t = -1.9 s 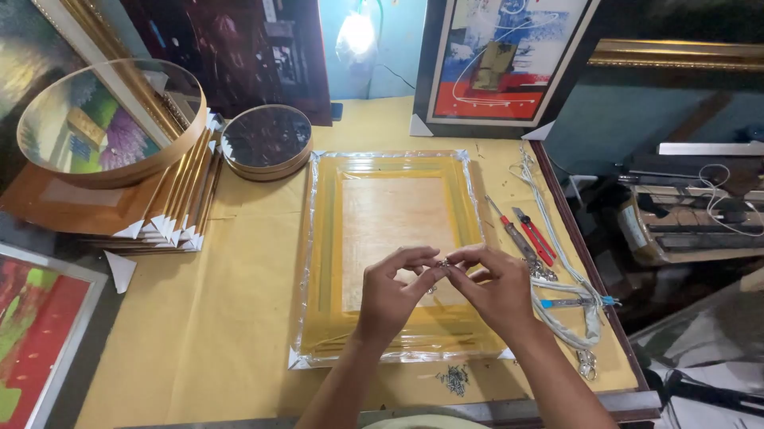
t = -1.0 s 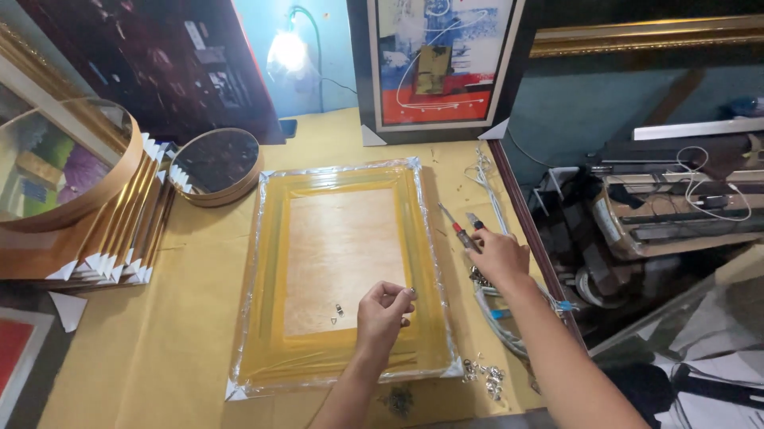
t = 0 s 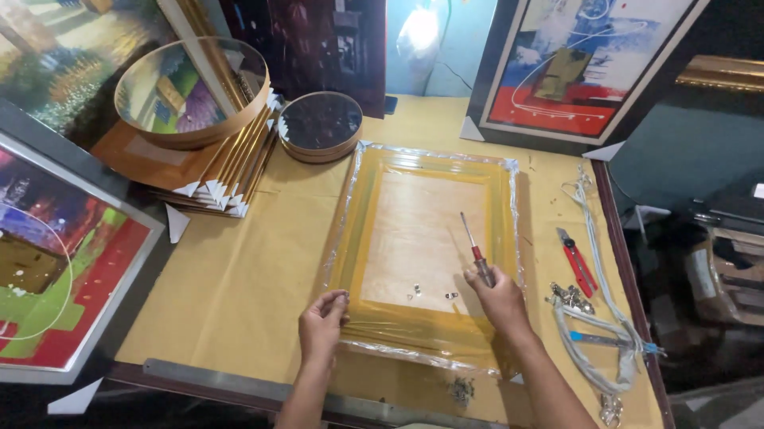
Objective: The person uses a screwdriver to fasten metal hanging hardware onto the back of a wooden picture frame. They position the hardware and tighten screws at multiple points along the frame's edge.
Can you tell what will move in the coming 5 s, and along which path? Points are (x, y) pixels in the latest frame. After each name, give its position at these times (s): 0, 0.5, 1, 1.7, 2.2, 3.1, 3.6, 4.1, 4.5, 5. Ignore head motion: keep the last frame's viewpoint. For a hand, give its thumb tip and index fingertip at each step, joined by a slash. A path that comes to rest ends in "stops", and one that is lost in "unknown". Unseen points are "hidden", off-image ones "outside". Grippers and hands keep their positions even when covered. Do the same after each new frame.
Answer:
screwdriver with clear and red handle: (477, 256) (538, 281) (544, 278) (505, 269) (339, 257) (335, 237) (327, 234) (328, 234) (321, 230) (321, 231)
small metal hanger with screw: (344, 294) (330, 266) (334, 258) (311, 271) (313, 284) (322, 239) stops
left hand: (342, 298)/(345, 293) (329, 270)/(329, 266) (334, 262)/(332, 255) (307, 273)/(308, 269) (308, 287)/(312, 281) (317, 242)/(321, 239) stops
right hand: (467, 271)/(470, 284) (514, 286)/(515, 294) (534, 278)/(527, 288) (485, 282)/(491, 292) (340, 276)/(344, 253) (352, 251)/(348, 233) (338, 245)/(336, 232) (337, 243)/(333, 234) (333, 237)/(329, 228) (334, 239)/(327, 230)

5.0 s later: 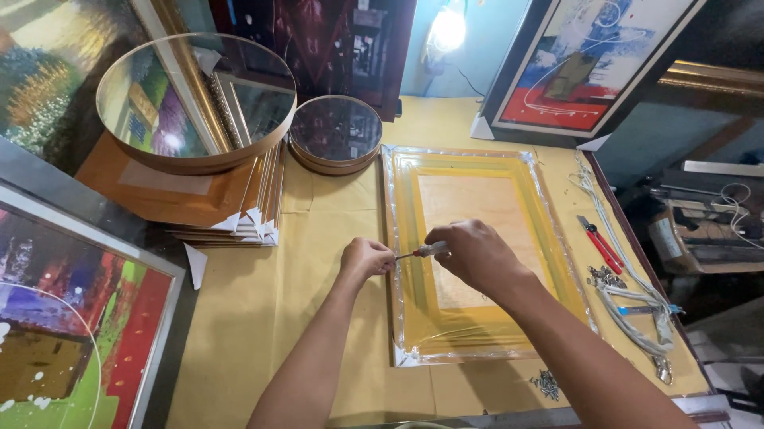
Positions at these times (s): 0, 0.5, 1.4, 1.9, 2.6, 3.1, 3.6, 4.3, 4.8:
right hand: (441, 258)/(428, 250) (437, 251)/(420, 243) (409, 227)/(441, 239) (425, 236)/(422, 241) (425, 242)/(419, 248) (426, 243)/(414, 241) (428, 246)/(416, 247) (426, 231)/(425, 243) (425, 241)/(415, 244)

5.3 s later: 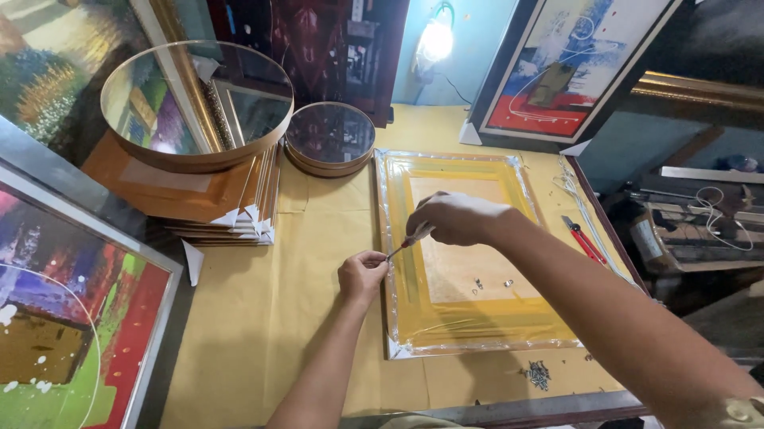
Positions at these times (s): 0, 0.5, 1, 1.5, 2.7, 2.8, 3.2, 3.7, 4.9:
right hand: (435, 229)/(410, 231) (413, 224)/(418, 235) (418, 221)/(418, 228) (414, 222)/(410, 229) (418, 230)/(410, 235) (418, 227)/(420, 235) (429, 229)/(403, 229) (415, 227)/(420, 237) (420, 230)/(406, 231)

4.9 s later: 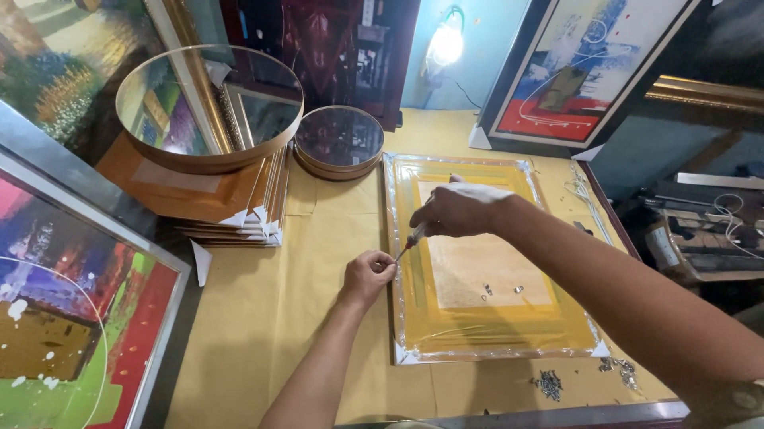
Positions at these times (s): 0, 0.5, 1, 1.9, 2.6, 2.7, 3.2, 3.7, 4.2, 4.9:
right hand: (428, 232)/(414, 233) (434, 228)/(419, 230) (436, 230)/(408, 222) (412, 220)/(411, 226) (421, 220)/(422, 225) (428, 215)/(440, 231) (421, 227)/(410, 229) (431, 224)/(407, 228) (408, 216)/(421, 221) (401, 229)/(406, 233)

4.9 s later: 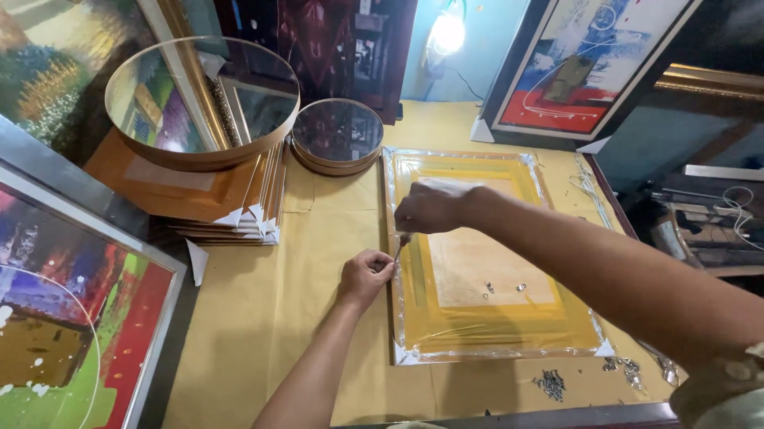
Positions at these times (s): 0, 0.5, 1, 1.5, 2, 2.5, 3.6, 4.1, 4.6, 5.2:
left hand: (394, 268)/(393, 264) (394, 267)/(394, 264) (395, 268)/(395, 263) (394, 280)/(397, 264) (396, 278)/(398, 265) (396, 281)/(397, 269) (400, 277)/(400, 267) (396, 280)/(397, 264) (398, 281)/(398, 265) (400, 287)/(397, 266)
right hand: (399, 227)/(405, 231) (422, 216)/(406, 217) (402, 223)/(401, 222) (425, 229)/(412, 236) (418, 223)/(414, 217) (407, 236)/(397, 240) (402, 227)/(401, 225) (424, 226)/(412, 235) (408, 226)/(399, 220) (409, 229)/(401, 231)

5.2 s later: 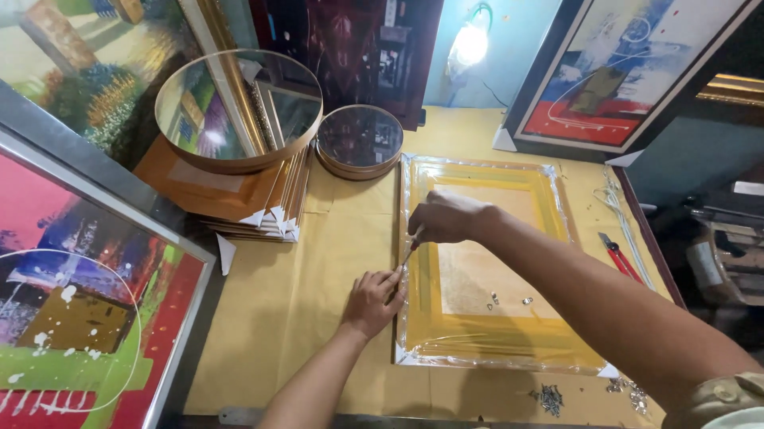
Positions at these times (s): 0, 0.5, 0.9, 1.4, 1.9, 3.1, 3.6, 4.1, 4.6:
screwdriver with clear and red handle: (414, 244) (419, 244) (413, 247) (415, 244) (411, 246) (431, 243) (463, 264) (465, 265) (458, 264)
left hand: (405, 292)/(403, 271) (406, 296)/(400, 271) (404, 294)/(401, 271) (406, 295)/(399, 266) (404, 294)/(401, 271) (402, 292)/(401, 270) (397, 269)/(394, 270) stops
right hand: (413, 240)/(405, 240) (433, 235)/(416, 230) (414, 242)/(407, 250) (419, 239)/(408, 233) (408, 242)/(406, 242) (445, 235)/(449, 248) (474, 277)/(466, 280) (478, 275)/(470, 278) (469, 277)/(464, 279)

